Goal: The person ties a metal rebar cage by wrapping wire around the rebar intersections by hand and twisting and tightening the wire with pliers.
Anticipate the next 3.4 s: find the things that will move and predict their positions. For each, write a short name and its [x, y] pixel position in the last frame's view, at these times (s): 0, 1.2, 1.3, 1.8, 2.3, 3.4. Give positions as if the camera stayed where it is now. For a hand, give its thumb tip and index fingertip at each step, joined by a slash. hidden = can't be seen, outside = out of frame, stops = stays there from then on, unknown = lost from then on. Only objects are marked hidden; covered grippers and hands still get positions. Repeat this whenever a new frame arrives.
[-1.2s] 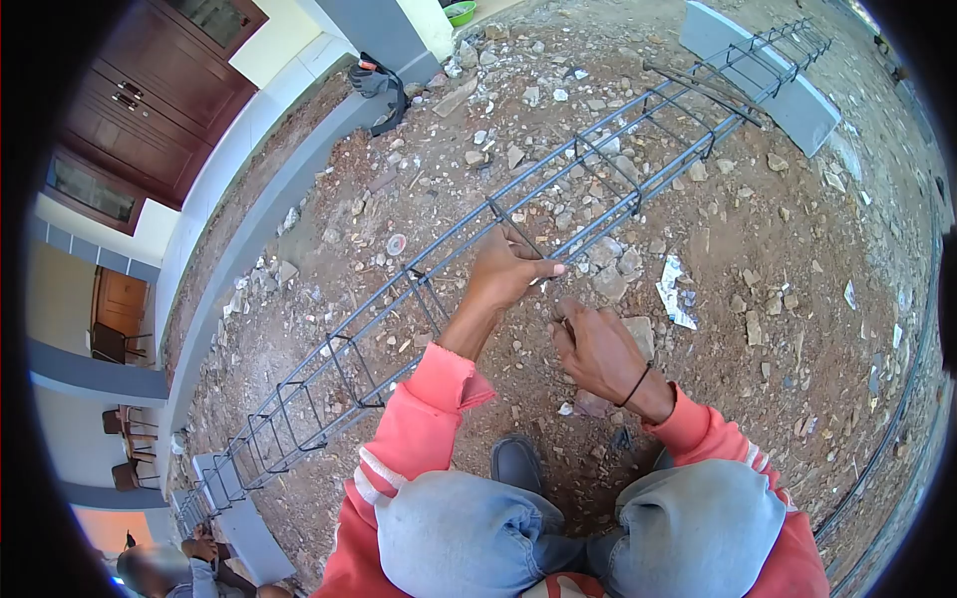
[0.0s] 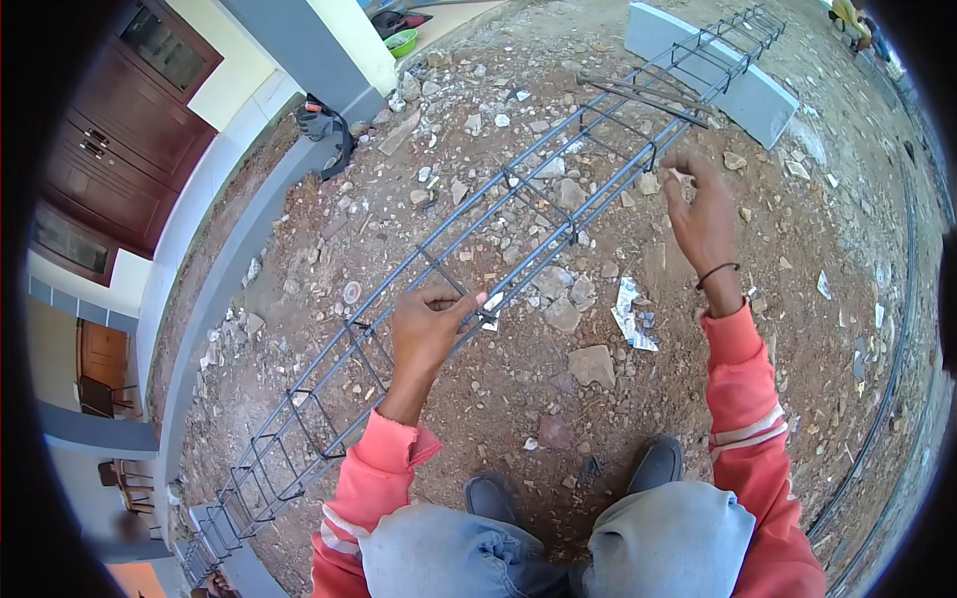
long metal pliers: [643, 99] [560, 305] [558, 311] [538, 326] [531, 344] [544, 355]
left hand: [477, 300]/[465, 309] [478, 274]/[462, 301] [484, 274]/[477, 298] [479, 278]/[481, 290] [478, 284]/[478, 296] [485, 291]/[490, 301]
right hand: [671, 178]/[672, 167] [627, 338]/[594, 315] [624, 341]/[588, 318] [598, 358]/[558, 342] [550, 387]/[555, 361] [580, 403]/[583, 375]

